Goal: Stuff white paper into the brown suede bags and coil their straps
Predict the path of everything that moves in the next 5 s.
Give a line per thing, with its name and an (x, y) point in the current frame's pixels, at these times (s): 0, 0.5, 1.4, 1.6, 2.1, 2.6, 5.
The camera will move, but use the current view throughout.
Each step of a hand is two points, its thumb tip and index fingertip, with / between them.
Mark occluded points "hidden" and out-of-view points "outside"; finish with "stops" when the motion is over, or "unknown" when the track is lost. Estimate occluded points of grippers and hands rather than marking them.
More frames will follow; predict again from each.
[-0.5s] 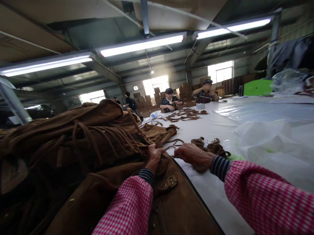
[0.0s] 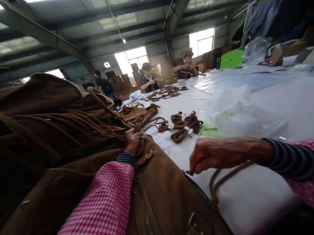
brown suede bag: (132, 196) (130, 209) (126, 220) (128, 228) outside (133, 220) hidden
left hand: (143, 130)/(141, 131) (153, 143)/(151, 129) (165, 171)/(167, 156) (162, 171)/(164, 157) (169, 202)/(174, 177) (168, 201)/(173, 177) unknown
right hand: (195, 173)/(192, 177) (194, 167)/(194, 173) (212, 188)/(204, 190) (213, 188)/(207, 189) (209, 181)/(206, 186) (172, 147)/(172, 150) unknown

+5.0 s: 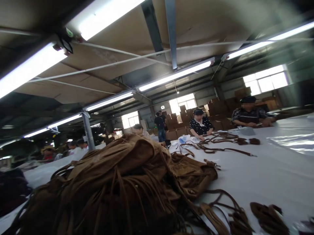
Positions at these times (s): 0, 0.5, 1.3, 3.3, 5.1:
brown suede bag: (192, 175) (192, 175) (192, 175) (189, 169) hidden

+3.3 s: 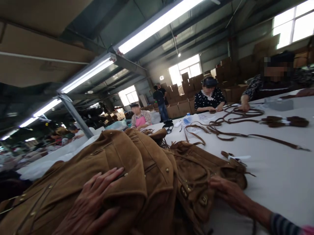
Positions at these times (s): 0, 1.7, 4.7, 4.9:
brown suede bag: (96, 186) hidden (61, 216) (61, 216)

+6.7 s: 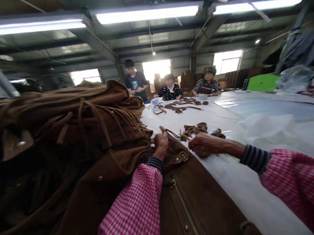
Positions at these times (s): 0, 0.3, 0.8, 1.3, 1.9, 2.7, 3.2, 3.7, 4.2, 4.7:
brown suede bag: (157, 193) (163, 193) (174, 217) (171, 221) (170, 218) (165, 196) (161, 193) (163, 199) (161, 209) (163, 206)
left hand: (167, 131)/(166, 136) (168, 131)/(167, 137) (217, 178)/(222, 171) (214, 193)/(215, 191) (189, 195)/(181, 192) (178, 179)/(177, 190) (171, 178)/(173, 176) (181, 188)/(182, 190) (188, 189)/(186, 193) (188, 187)/(185, 191)
right hand: (193, 150)/(195, 153) (233, 188)/(230, 192) (233, 193)/(236, 201) (250, 208)/(254, 214) (199, 182)/(198, 184) (175, 173)/(174, 171) (182, 181)/(180, 178) (187, 186)/(183, 186) (225, 210)/(210, 203) (255, 195)/(249, 199)

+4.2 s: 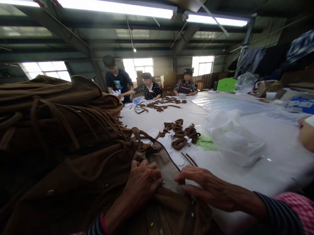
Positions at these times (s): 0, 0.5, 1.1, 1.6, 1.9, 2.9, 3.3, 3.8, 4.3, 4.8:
brown suede bag: (135, 202) (139, 201) (133, 208) (135, 210) (135, 202) (130, 174) (137, 197) (135, 207) (134, 219) (132, 217)
small green paper tag: hidden hidden (200, 140) (201, 139) (204, 140) (154, 158) (157, 165) hidden hidden hidden
left hand: (162, 180)/(160, 184) (162, 178)/(160, 182) (146, 195)/(155, 191) (133, 196)/(156, 180) (137, 196)/(155, 181) (154, 183)/(161, 175) (153, 177)/(151, 176) (153, 178)/(152, 177) (149, 190)/(152, 191) (160, 208)/(157, 195)
right hand: (186, 189)/(177, 186) (210, 174)/(208, 177) (206, 144)/(204, 146) (199, 137)/(203, 142) (201, 134)/(205, 140) (155, 161)/(157, 162) (155, 165)/(157, 165) (153, 171)/(157, 172) unknown

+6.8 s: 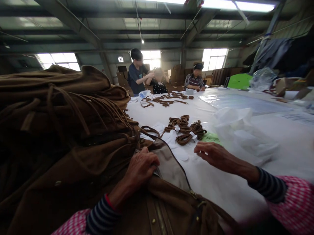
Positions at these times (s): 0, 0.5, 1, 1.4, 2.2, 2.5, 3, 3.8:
brown suede bag: (137, 199) (137, 200) (135, 206) (138, 200) (135, 216) (137, 209) (136, 199) (135, 208)
right hand: (199, 153)/(197, 157) (204, 171)/(206, 177) (209, 165)/(205, 164) (214, 184)/(208, 184) (164, 198)/(166, 201) (170, 167)/(174, 168) (201, 155)/(203, 159) (182, 160)/(187, 164)

